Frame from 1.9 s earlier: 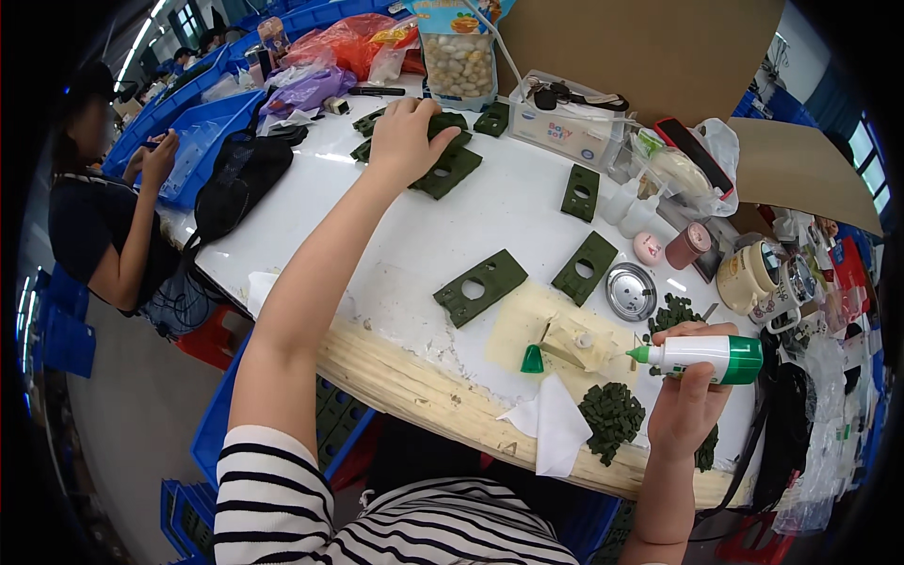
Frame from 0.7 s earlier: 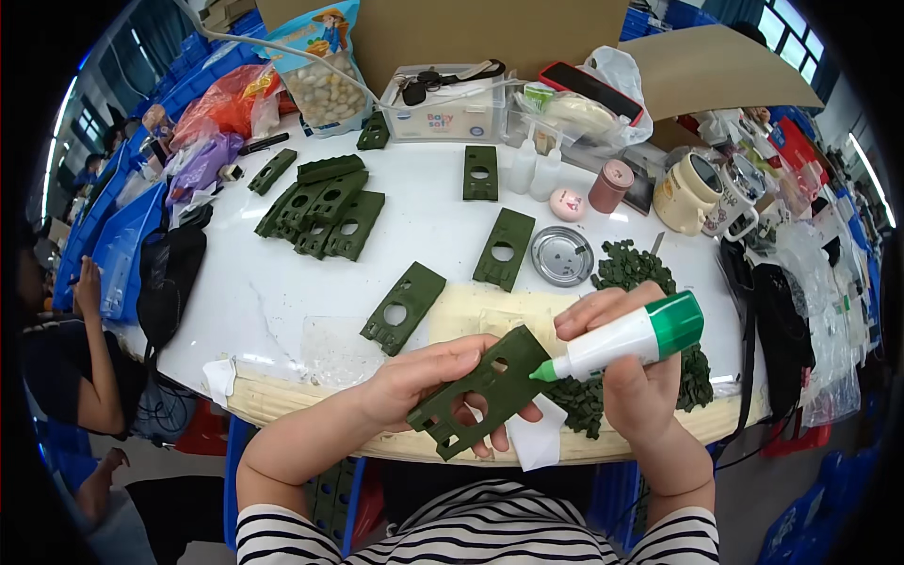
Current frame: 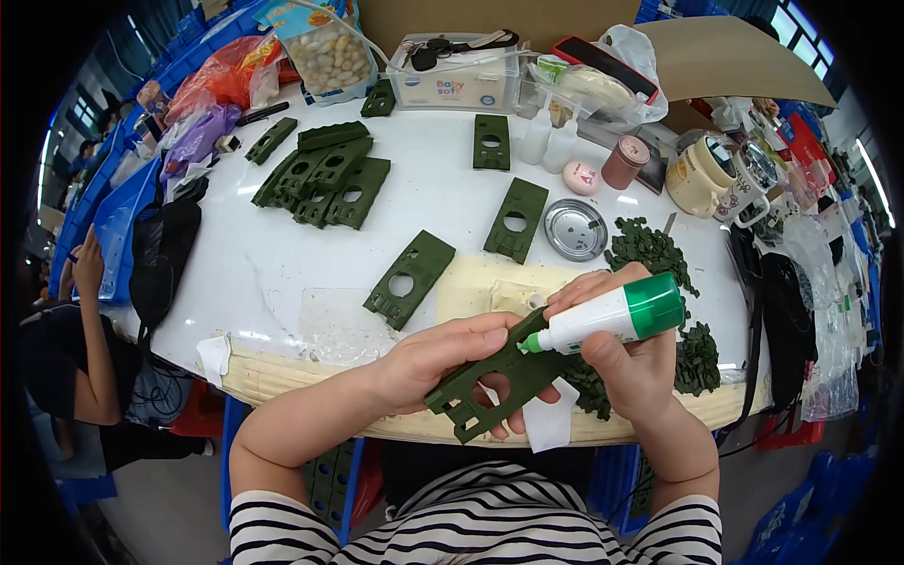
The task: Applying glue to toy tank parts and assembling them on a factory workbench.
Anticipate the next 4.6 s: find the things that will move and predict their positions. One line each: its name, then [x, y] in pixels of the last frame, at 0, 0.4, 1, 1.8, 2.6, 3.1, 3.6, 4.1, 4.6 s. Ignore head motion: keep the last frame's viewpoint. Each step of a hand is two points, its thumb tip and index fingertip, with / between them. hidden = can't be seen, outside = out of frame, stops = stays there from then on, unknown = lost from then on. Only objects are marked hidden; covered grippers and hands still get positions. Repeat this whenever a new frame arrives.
white and green glue bottle: [607, 315] [606, 318] [606, 321] [608, 322] [611, 321] [646, 291] [631, 317] [610, 323] [596, 332]
green toy tank hull: [497, 377] [500, 378] [501, 378] [503, 378] [499, 377] [497, 361] [481, 295] [485, 290] [487, 288]
right hand: [572, 349]/[581, 307] [569, 351]/[578, 310] [570, 352]/[580, 311] [571, 353]/[585, 313] [573, 354]/[583, 313] [670, 296]/[620, 284] [640, 343]/[605, 303] [609, 354]/[581, 309] [563, 372]/[565, 321]

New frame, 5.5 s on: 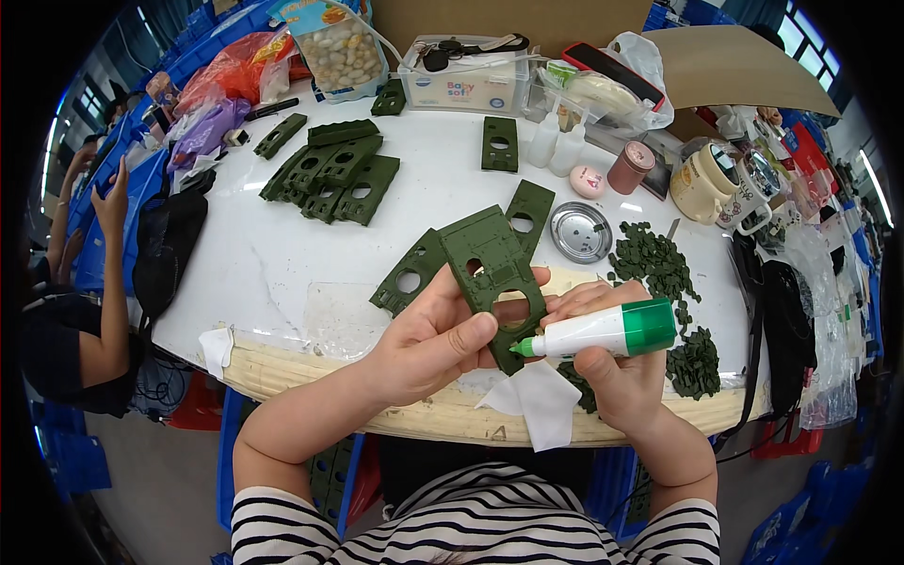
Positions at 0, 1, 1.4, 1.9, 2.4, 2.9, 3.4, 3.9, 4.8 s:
white and green glue bottle: [600, 331] [601, 331] [632, 301] [630, 300] [629, 300] [629, 297] [630, 303] [631, 304] [655, 292]
green toy tank hull: [494, 285] [496, 285] [496, 284] [500, 284] [499, 284] [499, 284] hidden hidden [340, 277]
right hand: [568, 363]/[572, 318] [565, 369]/[566, 322] [628, 315]/[607, 288] [610, 316]/[608, 285] [610, 316]/[606, 286] [622, 308]/[609, 285] [631, 317]/[607, 296] [630, 316]/[607, 297] [672, 293]/[640, 276]

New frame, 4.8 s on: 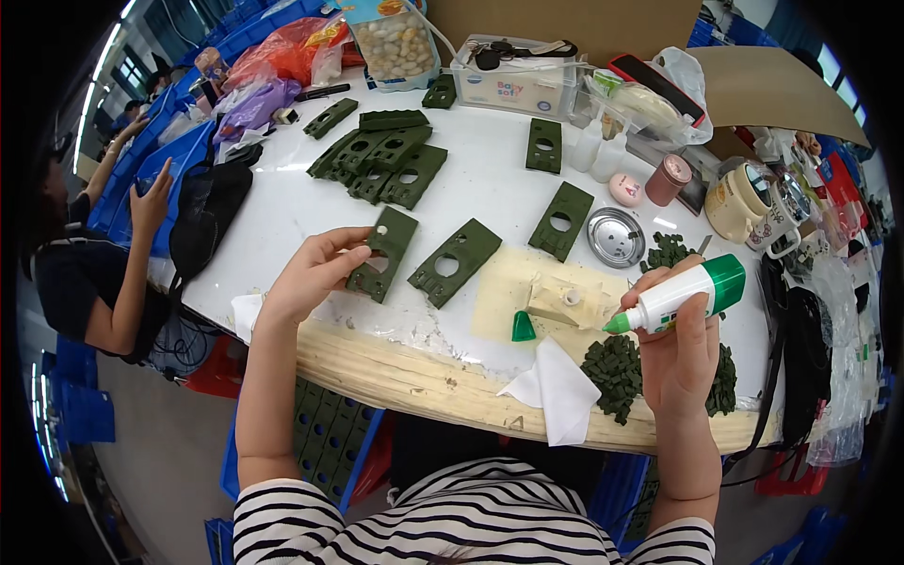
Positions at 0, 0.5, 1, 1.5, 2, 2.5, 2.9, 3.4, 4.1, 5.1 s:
white and green glue bottle: [681, 295] [675, 299] [681, 298] [698, 299] [674, 319] [694, 297] [673, 296] stops
green toy tank hull: [383, 253] [410, 258] stops
green toy tank hull: [393, 119] [393, 119] [404, 108] [573, 249] [565, 267] [552, 290] stops
left hand: [367, 248]/[373, 233] [419, 180]/[396, 172] [394, 124]/[378, 110] [540, 254]/[550, 234] [544, 330]/[555, 230] [543, 339]/[559, 262] [547, 354]/[562, 276] [549, 352]/[562, 275] [550, 352]/[561, 272] [549, 345]/[558, 265]
right hand: [696, 297]/[668, 280] [690, 303]/[659, 287] [691, 305]/[667, 284] [720, 314]/[670, 290] [676, 337]/[651, 300] [697, 313]/[678, 281] [664, 305]/[663, 278] [662, 302]/[660, 276] stops

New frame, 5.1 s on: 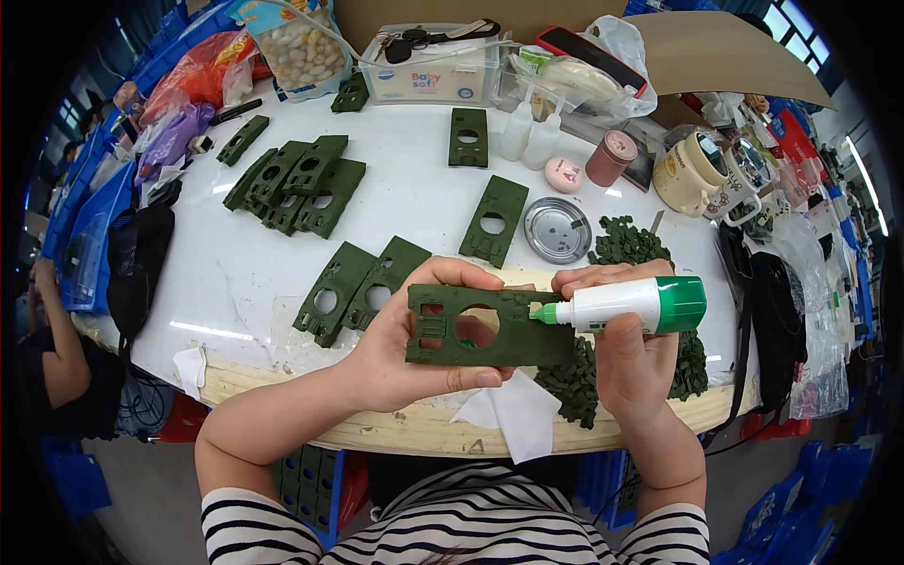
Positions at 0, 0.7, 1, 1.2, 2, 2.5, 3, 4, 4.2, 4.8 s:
white and green glue bottle: [626, 307] [652, 301] [621, 325] [603, 332] [612, 327] [614, 325] [610, 332] [645, 305] stops
green toy tank hull: [489, 326] [496, 389] [514, 397] [515, 391] [517, 385] [518, 382] [516, 380] [514, 368] stops
left hand: [493, 376]/[492, 284] [486, 429]/[538, 309] [502, 410]/[544, 347] [505, 401]/[543, 344] unknown
right hand: [612, 323]/[607, 282] [685, 320]/[628, 284] [616, 359]/[594, 305] [588, 363]/[582, 311] [584, 351]/[585, 299] [594, 349]/[591, 298] [582, 363]/[590, 307] [645, 318]/[625, 284] [637, 310]/[623, 280] [626, 320]/[621, 280]

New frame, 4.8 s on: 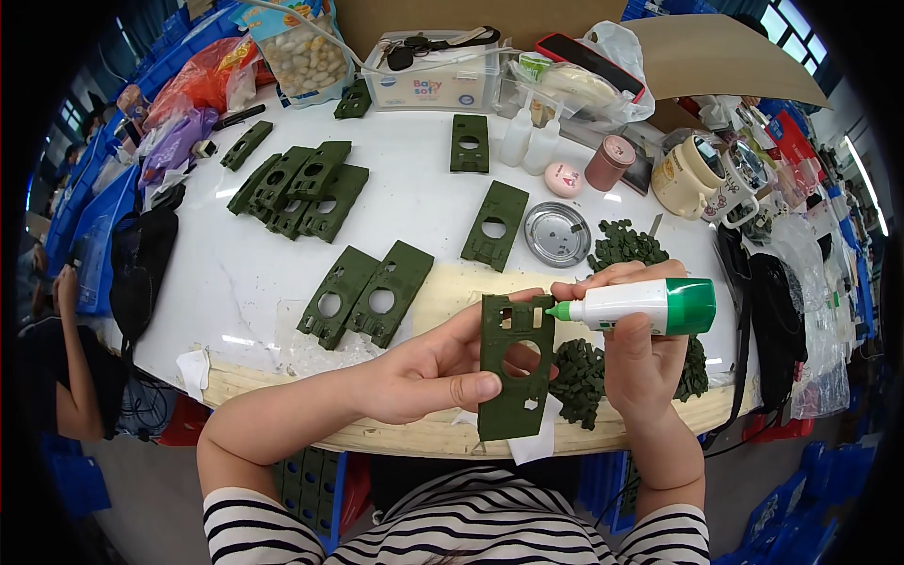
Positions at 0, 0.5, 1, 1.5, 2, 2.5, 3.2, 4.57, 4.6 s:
white and green glue bottle: [638, 308] [642, 303] [635, 311] [659, 287] [665, 282] [660, 284] [672, 284] [655, 238] [659, 237]
green toy tank hull: [516, 366] [513, 367] [511, 367] [507, 370] [230, 289] [271, 300] stops
green toy tank hull: [319, 168] [319, 168] [319, 168] [319, 168] [319, 168] [319, 168] [322, 161] [500, 230] [507, 229]
left hand: [503, 382]/[532, 292] [499, 376]/[532, 297] [498, 373]/[529, 294] [502, 407]/[532, 287] [238, 292]/[196, 278] [275, 324]/[238, 303] [340, 195]/[316, 190] [473, 272]/[495, 183] [482, 274]/[504, 183]
right hand: [624, 319]/[619, 281] [636, 317]/[625, 283] [615, 326]/[618, 286] [689, 286]/[645, 268] [701, 275]/[652, 269] [699, 279]/[648, 263] [705, 285]/[653, 271] [688, 235]/[629, 234] [689, 230]/[631, 231]

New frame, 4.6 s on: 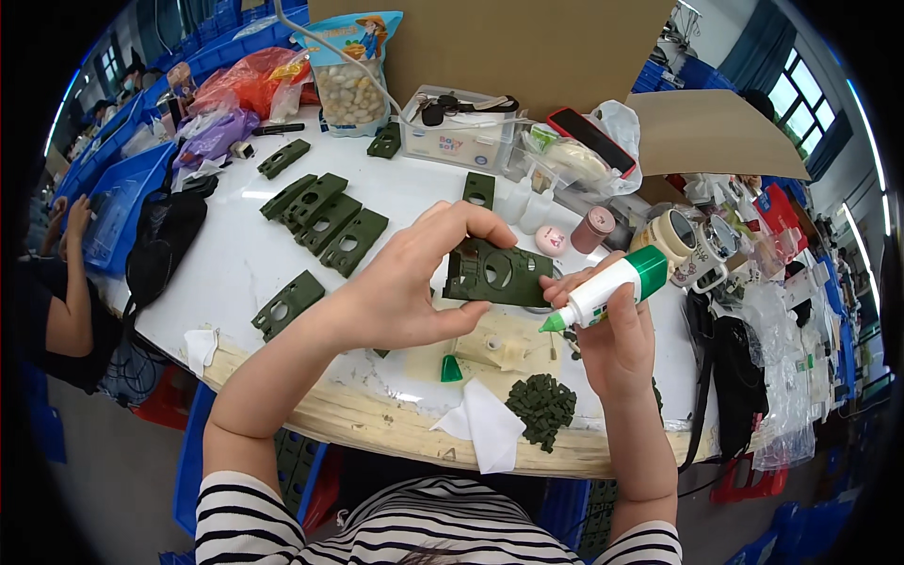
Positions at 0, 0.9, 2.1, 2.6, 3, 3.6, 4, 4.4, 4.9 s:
white and green glue bottle: [610, 290] [611, 326] [602, 319] [604, 316] [598, 319] [598, 319] [606, 315] [609, 322] [585, 330]
green toy tank hull: [499, 273] [502, 314] [499, 324] [499, 320] [498, 322] [498, 322] [498, 321] [506, 362] [505, 381]
left hand: [475, 304]/[502, 240] [497, 370]/[507, 290] [495, 362]/[508, 299] [496, 358]/[507, 294] [494, 358]/[505, 294] [493, 358]/[506, 295] [494, 355]/[506, 293] [494, 349]/[527, 337] [497, 375]/[528, 357]
right hand: [632, 285]/[591, 284] [622, 342]/[590, 315] [580, 330]/[585, 300] [587, 328]/[591, 301] [576, 331]/[587, 302] [573, 332]/[588, 301] [595, 324]/[593, 303] [607, 341]/[590, 308] [562, 353]/[565, 317]

